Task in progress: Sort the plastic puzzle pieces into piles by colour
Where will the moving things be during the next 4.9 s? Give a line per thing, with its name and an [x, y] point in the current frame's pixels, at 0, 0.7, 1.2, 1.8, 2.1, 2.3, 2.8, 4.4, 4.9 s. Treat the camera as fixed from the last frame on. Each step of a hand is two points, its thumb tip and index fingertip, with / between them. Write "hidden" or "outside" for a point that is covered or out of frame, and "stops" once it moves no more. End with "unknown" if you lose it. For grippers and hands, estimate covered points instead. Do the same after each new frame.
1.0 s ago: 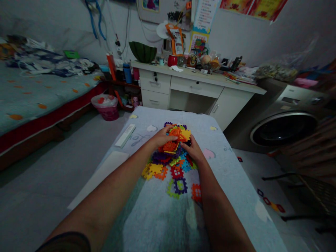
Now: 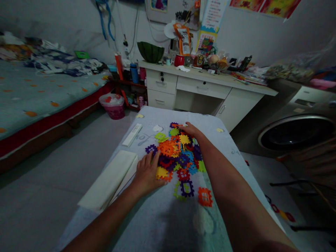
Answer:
heap of colourful puzzle pieces: [175, 153] [177, 151] [180, 146] [180, 157] [181, 156] [181, 155] [179, 143] [178, 157] [178, 162]
left hand: [165, 182]/[159, 151] [173, 163]/[166, 138] [176, 143]/[173, 125] [166, 177]/[163, 149] [172, 176]/[170, 148] [177, 169]/[175, 144] [174, 141]/[169, 132] [182, 131]/[180, 128] [183, 143]/[188, 143]
right hand: [177, 128]/[182, 124] [171, 135]/[170, 136] [185, 133]/[182, 127] [203, 151]/[203, 142] [189, 163]/[193, 142] [185, 159]/[189, 139] [187, 137]/[187, 131] [196, 143]/[197, 138] [196, 140]/[192, 136]

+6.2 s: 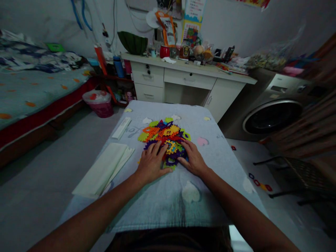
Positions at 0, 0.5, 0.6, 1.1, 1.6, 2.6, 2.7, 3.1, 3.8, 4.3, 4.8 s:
heap of colourful puzzle pieces: [168, 141] [167, 140] [166, 141] [167, 139] [164, 136] stops
green square frame piece: hidden hidden hidden hidden hidden [191, 132] [192, 129] [194, 125] [196, 117] stops
left hand: [171, 168]/[168, 145] [160, 150]/[156, 136] [160, 163]/[155, 140] [164, 167]/[159, 142] [162, 146]/[161, 138] [151, 129]/[150, 126] [153, 128]/[153, 126] [151, 126]/[151, 126] [153, 130]/[153, 129] stops
right hand: [178, 160]/[180, 142] [183, 139]/[184, 131] [185, 151]/[187, 137] [177, 163]/[181, 143] [176, 137]/[174, 137] [193, 132]/[195, 131] [195, 129]/[197, 129] [197, 127]/[198, 126] [197, 123]/[197, 119] [194, 123]/[197, 120] [179, 124]/[177, 119]

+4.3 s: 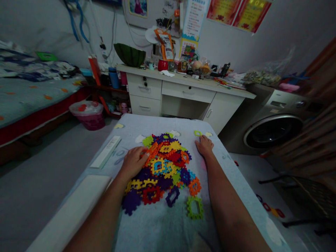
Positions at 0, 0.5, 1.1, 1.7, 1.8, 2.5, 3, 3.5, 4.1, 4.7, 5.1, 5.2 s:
yellow puzzle piece: hidden hidden hidden [176, 150] [176, 147] [188, 137] [205, 146] [203, 142] stops
right hand: [196, 141]/[199, 137] [179, 143]/[177, 137] [169, 135]/[167, 131] [175, 144]/[170, 143] [178, 145]/[174, 142] [193, 139]/[193, 137] [207, 143]/[205, 143] [202, 144]/[201, 139] [200, 143]/[202, 137] [203, 145]/[202, 137] [186, 149]/[185, 149] [187, 149]/[184, 150]

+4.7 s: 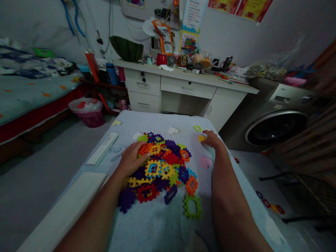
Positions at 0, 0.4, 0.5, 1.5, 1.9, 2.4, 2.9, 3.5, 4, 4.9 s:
solid purple puzzle piece: hidden hidden hidden hidden [177, 145] [174, 142] [171, 140] [175, 127] [176, 127] [173, 127]
right hand: [202, 142]/[202, 134] [185, 146]/[184, 146] [185, 147]/[183, 147] [206, 132]/[204, 130] [204, 135]/[201, 131] [173, 143]/[171, 137] [175, 139]/[174, 135] [178, 130]/[181, 129] [180, 134]/[177, 128] [177, 143]/[175, 140]

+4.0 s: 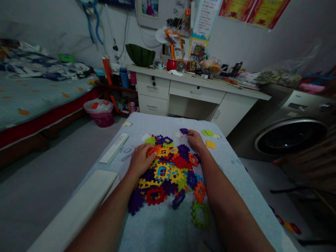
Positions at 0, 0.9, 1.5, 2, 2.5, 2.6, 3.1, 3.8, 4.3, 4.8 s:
purple toothed puzzle piece: [183, 149] [182, 148] [187, 137] [184, 130] [184, 130] [185, 130] [185, 130] [185, 130] [185, 130] hidden
purple window puzzle piece: hidden hidden [168, 140] [168, 140] [168, 140] [168, 140] [170, 141] [184, 135] [184, 132] [184, 131]
right hand: [188, 138]/[185, 131] [185, 147]/[183, 144] [190, 135]/[192, 134] [189, 134]/[187, 129] [186, 138]/[182, 134] [181, 139]/[176, 135] [176, 146]/[171, 143] [187, 134]/[190, 133] [189, 136]/[187, 133] [168, 145]/[163, 141]

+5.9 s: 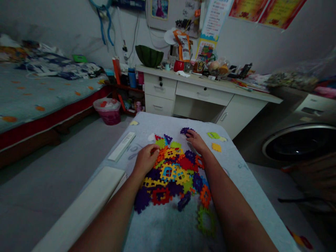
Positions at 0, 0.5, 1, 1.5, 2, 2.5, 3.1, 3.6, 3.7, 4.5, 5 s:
purple triangular puzzle piece: [168, 139] [168, 139] [168, 141] [174, 136] [194, 131] [193, 133] [184, 129] stops
right hand: [188, 140]/[185, 130] [176, 141]/[173, 137] [171, 146]/[167, 143] [182, 143]/[176, 138] [197, 135]/[196, 129] [194, 138]/[192, 131] [188, 141]/[183, 133] [186, 139]/[185, 132] [184, 139]/[184, 132] [188, 151]/[188, 149] [182, 151]/[176, 148]

